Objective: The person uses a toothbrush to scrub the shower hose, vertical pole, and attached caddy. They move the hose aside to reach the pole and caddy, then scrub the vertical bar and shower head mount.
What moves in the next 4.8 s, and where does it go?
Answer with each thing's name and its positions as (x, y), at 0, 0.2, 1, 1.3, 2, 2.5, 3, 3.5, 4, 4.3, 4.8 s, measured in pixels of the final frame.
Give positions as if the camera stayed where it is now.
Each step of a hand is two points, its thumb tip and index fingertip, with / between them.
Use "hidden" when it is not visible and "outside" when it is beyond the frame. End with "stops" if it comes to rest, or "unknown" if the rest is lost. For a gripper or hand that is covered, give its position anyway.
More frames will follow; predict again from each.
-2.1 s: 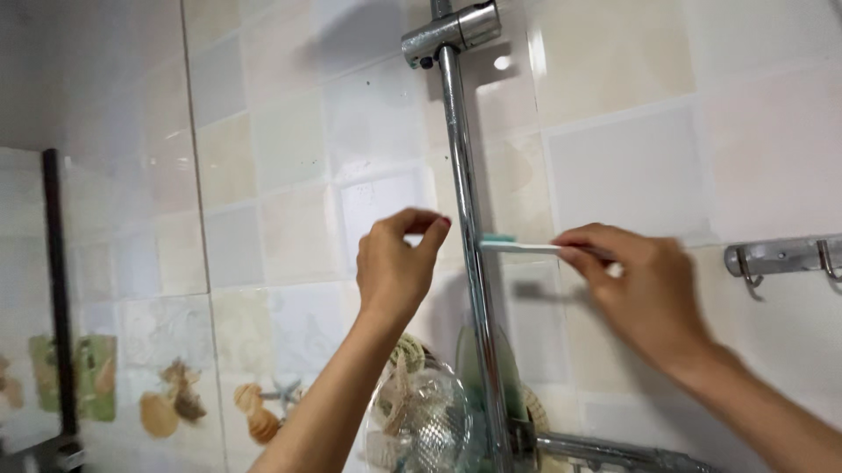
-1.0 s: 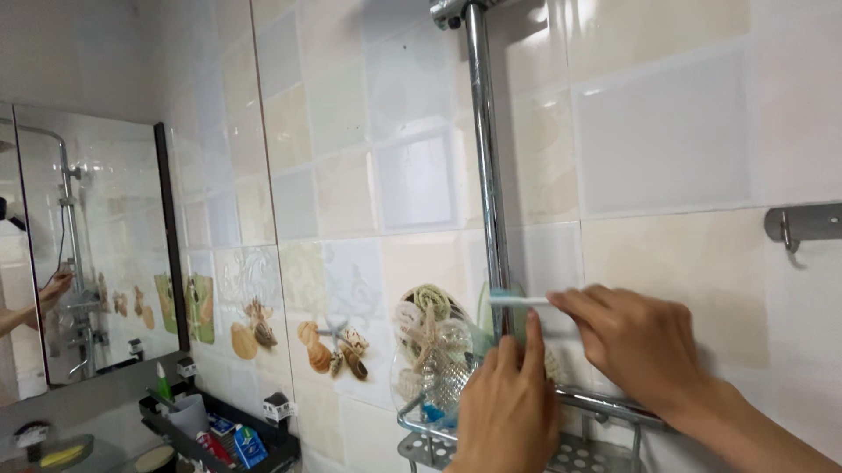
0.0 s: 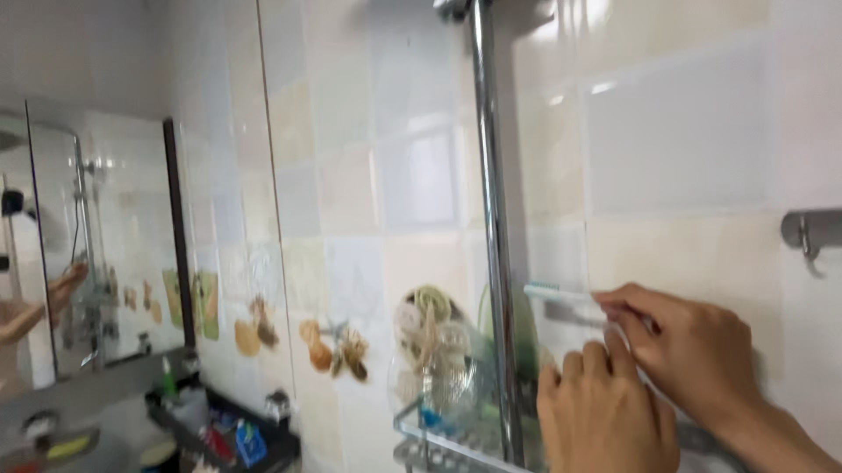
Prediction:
white toothbrush with teal bristles: (589, 301) (598, 311) (588, 378) (571, 337) (477, 356) (552, 373) outside outside outside outside outside
left hand: (624, 381)/(596, 327) (576, 355)/(559, 340) (393, 351)/(393, 356) (387, 327)/(385, 329) (384, 324)/(382, 327) (383, 338)/(386, 352) (390, 420)/(398, 407) (396, 419)/(418, 442) (394, 411)/(416, 430) (393, 405)/(412, 429) (392, 406)/(409, 433)
right hand: (605, 304)/(601, 295) (611, 319)/(605, 307) (614, 393)/(602, 379) (585, 354)/(578, 343) (490, 366)/(487, 356) (586, 386)/(581, 390) outside outside outside outside outside

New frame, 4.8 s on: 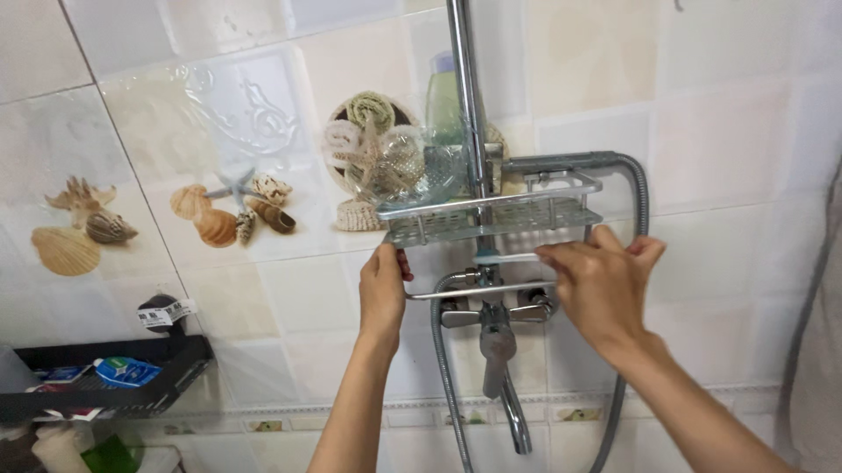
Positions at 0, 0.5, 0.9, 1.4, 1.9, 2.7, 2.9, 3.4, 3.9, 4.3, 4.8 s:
white toothbrush with teal bristles: (530, 258) (525, 237) (529, 239) (515, 263) (523, 269) (516, 264) (511, 257) (513, 274) stops
left hand: (386, 243)/(407, 262) (385, 244)/(405, 265) (385, 247)/(407, 267) (385, 251)/(405, 266) (385, 254)/(405, 270) stops
right hand: (556, 248)/(541, 247) (548, 248)/(535, 245) (550, 250)/(540, 246) (541, 268)/(528, 257) (539, 272)/(528, 264) (538, 265)/(527, 258) (534, 266)/(518, 259) (526, 274)/(515, 269) stops

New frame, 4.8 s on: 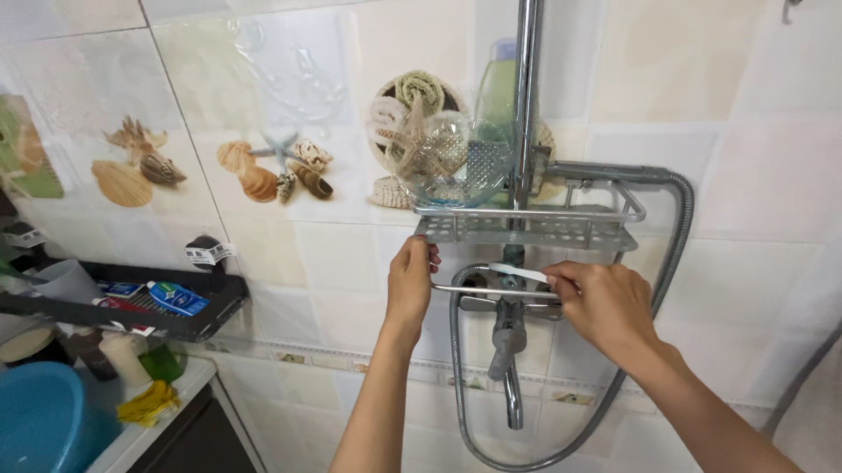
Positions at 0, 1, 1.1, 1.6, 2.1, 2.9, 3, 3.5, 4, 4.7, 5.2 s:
white toothbrush with teal bristles: (537, 276) (556, 278) (565, 279) (561, 286) (562, 280) (531, 275) (524, 284) (510, 277) (503, 278) (513, 256) (512, 255)
right hand: (560, 275)/(549, 268) (577, 279)/(565, 276) (583, 281)/(571, 278) (582, 288)/(567, 288) (582, 283)/(567, 278) (556, 290)/(540, 268) (549, 301)/(534, 279) (527, 288)/(522, 276) (516, 293)/(513, 277) (520, 275)/(517, 259) (521, 276)/(518, 261)

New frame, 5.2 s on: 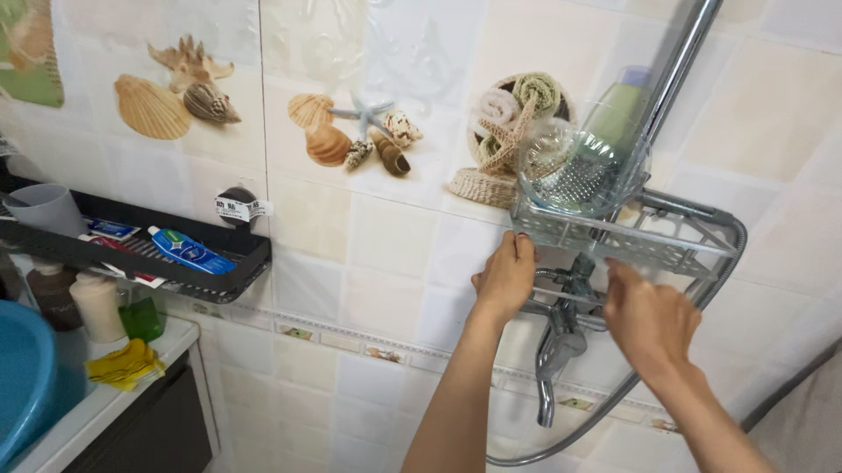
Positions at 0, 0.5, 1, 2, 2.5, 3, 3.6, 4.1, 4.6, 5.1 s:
white toothbrush with teal bristles: (605, 263) (606, 265) (619, 262) (651, 281) (654, 280) (647, 292) (657, 292) (657, 279) (669, 290) (637, 325)
left hand: (523, 235)/(529, 248) (521, 236)/(526, 249) (522, 238)/(528, 251) (524, 237)/(530, 251) (519, 235)/(528, 244) (516, 236)/(525, 245) (510, 237)/(515, 247) (496, 238)/(502, 249) (492, 238)/(496, 248) (478, 238)/(485, 249)
right hand: (616, 284)/(607, 270) (617, 283)/(611, 273) (634, 285)/(627, 272) (662, 288)/(668, 287) (669, 288)/(669, 286) (669, 293)/(659, 291) (676, 293)/(665, 291) (677, 291)/(662, 289) (688, 299)/(677, 293) (650, 339)/(634, 334)

